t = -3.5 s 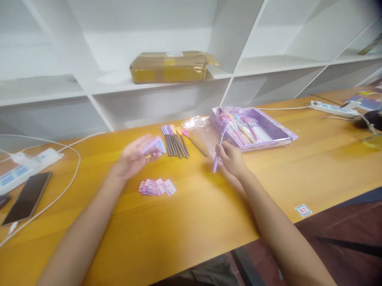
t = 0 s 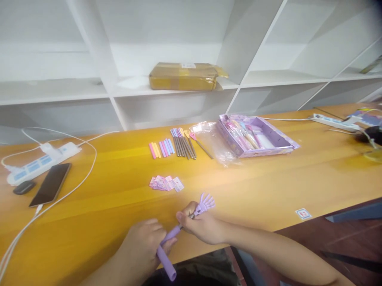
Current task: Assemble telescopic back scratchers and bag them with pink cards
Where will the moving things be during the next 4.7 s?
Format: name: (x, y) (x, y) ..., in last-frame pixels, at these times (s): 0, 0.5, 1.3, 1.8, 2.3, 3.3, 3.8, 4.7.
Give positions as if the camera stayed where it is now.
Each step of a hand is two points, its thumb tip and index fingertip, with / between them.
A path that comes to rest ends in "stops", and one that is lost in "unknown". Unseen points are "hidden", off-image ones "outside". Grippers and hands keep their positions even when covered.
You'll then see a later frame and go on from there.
purple telescopic back scratcher: (190, 217) (208, 259) (252, 211) (217, 142) (206, 152) (181, 177) (179, 185) (174, 192)
purple handle sleeve: (171, 234) (149, 205) (126, 175) (135, 154) (137, 162) stops
purple handle sleeve: (167, 263) (179, 275) hidden hidden (146, 175) (149, 187) (154, 193) (159, 197)
left hand: (174, 234)/(161, 245) (174, 246)/(171, 254) (125, 181)/(127, 175) (133, 159)/(136, 160) (145, 178)/(150, 178) (144, 189)/(150, 187) (149, 195)/(155, 191) (154, 199)/(160, 194)
right hand: (172, 214)/(193, 224) (183, 266)/(198, 282) (251, 199)/(230, 213) (207, 143)/(205, 151) (212, 143)/(198, 150) (188, 168)/(179, 175) (184, 179)/(171, 186) (178, 184)/(167, 181)

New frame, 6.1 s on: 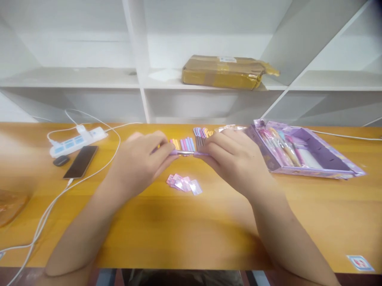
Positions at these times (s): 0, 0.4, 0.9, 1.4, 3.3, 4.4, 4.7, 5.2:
purple telescopic back scratcher: (191, 153) (188, 149) (187, 123) (200, 116) (204, 110) (190, 142) (187, 146) (187, 152)
purple handle sleeve: (173, 153) (167, 149) (128, 125) (92, 118) (102, 116) (167, 141) (169, 145) (160, 148)
left hand: (175, 154)/(171, 151) (168, 149)/(169, 148) (132, 127)/(132, 125) (99, 117)/(99, 120) (118, 115)/(114, 117) (173, 147)/(168, 144) (167, 150)/(167, 145) (176, 157)/(183, 149)
right hand: (202, 152)/(207, 156) (210, 145)/(211, 150) (245, 121)/(248, 125) (305, 117)/(313, 121) (306, 107)/(302, 103) (206, 144)/(199, 145) (199, 149)/(197, 149) (193, 153)/(190, 154)

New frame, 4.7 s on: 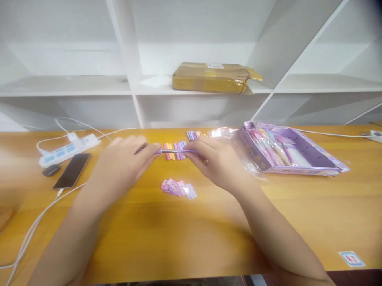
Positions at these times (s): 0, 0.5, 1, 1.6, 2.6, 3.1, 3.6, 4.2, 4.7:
purple telescopic back scratcher: (176, 151) (177, 157) (174, 156) (169, 146) (198, 112) (205, 106) (187, 111) (185, 120) (194, 122)
purple handle sleeve: (158, 151) (149, 154) (141, 157) hidden (73, 120) (64, 118) (54, 117) (77, 125) (112, 130)
left hand: (156, 156)/(157, 151) (166, 162)/(173, 155) (167, 159)/(170, 156) (159, 151)/(160, 147) (99, 120)/(100, 119) (80, 117)/(81, 112) (85, 120)/(85, 118) (102, 125)/(104, 124) (114, 130)/(116, 129)
right hand: (188, 154)/(186, 154) (182, 158)/(180, 159) (185, 158)/(180, 159) (194, 145)/(184, 145) (293, 116)/(306, 94) unknown

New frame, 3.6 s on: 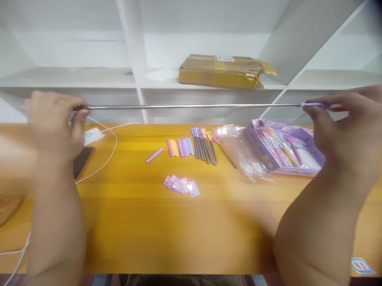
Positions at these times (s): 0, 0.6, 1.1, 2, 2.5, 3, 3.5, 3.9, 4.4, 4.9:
purple telescopic back scratcher: (194, 106) (191, 115) (201, 118) (203, 122) (190, 137) (183, 154) (191, 156) (182, 151) (188, 114) (203, 116)
purple handle sleeve: (57, 107) (81, 117) (116, 124) hidden hidden hidden (158, 155) (124, 139) (86, 119) (97, 118)
left hand: (89, 112)/(88, 109) (106, 118)/(107, 117) (118, 123)/(120, 123) (133, 131)/(139, 130) (157, 144)/(160, 144) (172, 154)/(171, 155) (171, 159)/(181, 155) (172, 155)/(169, 153) (89, 114)/(90, 116) (102, 117)/(101, 117)

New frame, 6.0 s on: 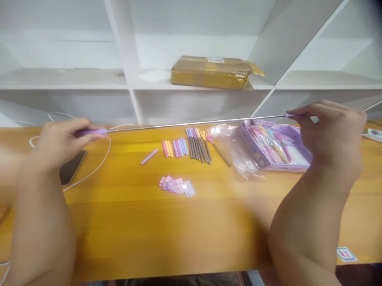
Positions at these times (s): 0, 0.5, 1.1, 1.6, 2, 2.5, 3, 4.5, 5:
purple telescopic back scratcher: (196, 123) (196, 116) (188, 129) (176, 148) (176, 150) (172, 155) (170, 154) (211, 104) (201, 103)
purple handle sleeve: (95, 132) (106, 123) (135, 138) (158, 151) (163, 152) hidden hidden hidden hidden
left hand: (102, 131)/(100, 131) (111, 127)/(107, 124) (143, 141)/(138, 137) (162, 155)/(157, 152) (161, 154)/(163, 150) (164, 159)/(166, 156) (162, 155)/(158, 155) (89, 122)/(99, 120) (78, 122)/(86, 114)
right hand: (297, 115)/(289, 114) (284, 107)/(276, 108) (237, 119)/(227, 123) (196, 146)/(185, 148) (190, 147)/(187, 152) (179, 156)/(179, 157) (179, 154)/(181, 155) unknown

